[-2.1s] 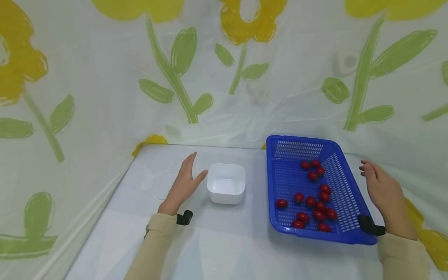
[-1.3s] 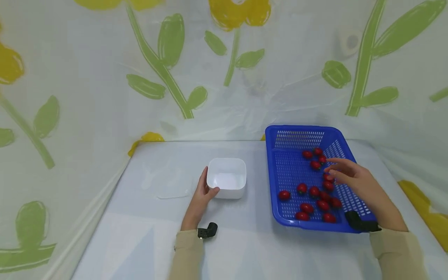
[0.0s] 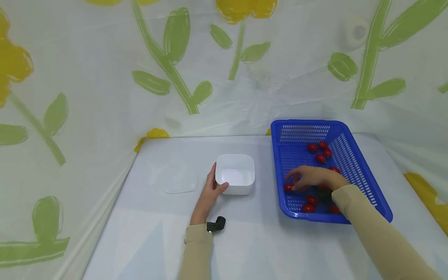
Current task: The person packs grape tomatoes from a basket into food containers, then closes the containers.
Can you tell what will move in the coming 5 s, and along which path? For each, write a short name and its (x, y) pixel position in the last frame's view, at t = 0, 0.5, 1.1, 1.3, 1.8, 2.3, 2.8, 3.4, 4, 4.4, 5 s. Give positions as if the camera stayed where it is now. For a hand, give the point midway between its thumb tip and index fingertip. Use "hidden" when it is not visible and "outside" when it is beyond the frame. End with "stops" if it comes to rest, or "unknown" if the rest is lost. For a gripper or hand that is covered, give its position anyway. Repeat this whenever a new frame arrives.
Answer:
red grape tomato: (288, 188) (287, 186) (287, 179) (290, 177) (286, 165) (283, 161) (274, 162) (254, 159) (239, 166) (236, 171) (230, 177)
right hand: (288, 187) (285, 190) (284, 185) (286, 180) (284, 165) (278, 162) (271, 162) (254, 160) (236, 167) (232, 172) (227, 179)

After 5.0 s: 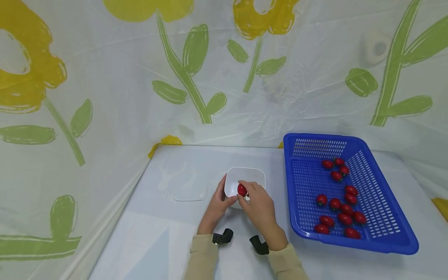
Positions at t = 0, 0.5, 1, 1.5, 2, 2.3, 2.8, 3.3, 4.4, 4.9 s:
red grape tomato: (242, 190) (242, 190) (241, 188) (239, 199) stops
right hand: (237, 190) (238, 190) (238, 189) (236, 191) (240, 186) (241, 185) (240, 185) (246, 190) (250, 198) (255, 194)

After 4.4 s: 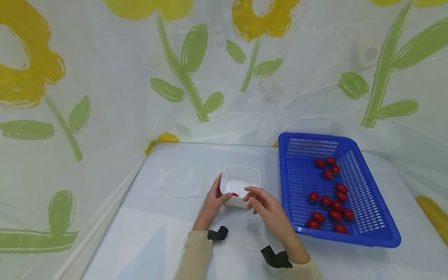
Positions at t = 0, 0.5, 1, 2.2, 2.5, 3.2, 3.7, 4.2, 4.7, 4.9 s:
right hand: (246, 194) (251, 190) (285, 181) (322, 173) (326, 175) (327, 178) (321, 185) (321, 184) (319, 176) (318, 176)

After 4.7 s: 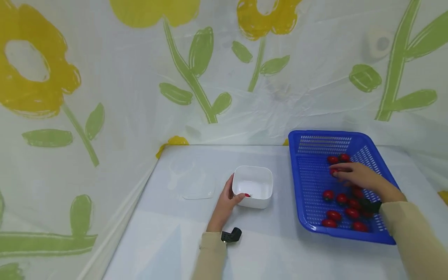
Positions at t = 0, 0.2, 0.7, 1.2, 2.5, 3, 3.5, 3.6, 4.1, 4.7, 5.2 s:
red grape tomato: (335, 172) (334, 171) (326, 180) (309, 180) (271, 187) (255, 195) (259, 197) (258, 197) (258, 199) (257, 203) (268, 214)
right hand: (332, 173) (332, 173) (323, 177) (307, 173) (265, 180) (250, 188) (250, 187) (249, 189) stops

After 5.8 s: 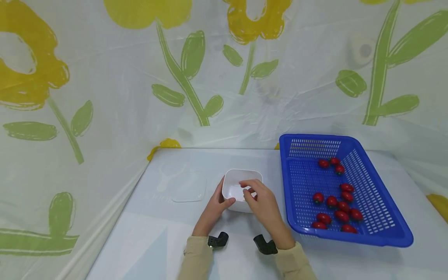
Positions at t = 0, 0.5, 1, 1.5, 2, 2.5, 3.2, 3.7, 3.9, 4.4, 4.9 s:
right hand: (241, 188) (245, 184) (263, 175) (269, 181) (271, 182) (276, 179) (293, 173) (300, 164) (307, 163) (326, 158) (334, 162)

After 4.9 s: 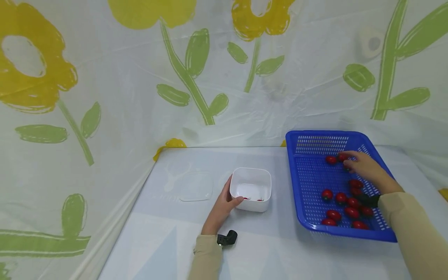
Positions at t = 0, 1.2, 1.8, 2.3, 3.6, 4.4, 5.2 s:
red grape tomato: hidden (343, 167) (343, 165) (340, 158) (339, 158) (309, 168) (293, 169)
right hand: (343, 158) (337, 171) (338, 168) (333, 160) (335, 157) (308, 167) (292, 167)

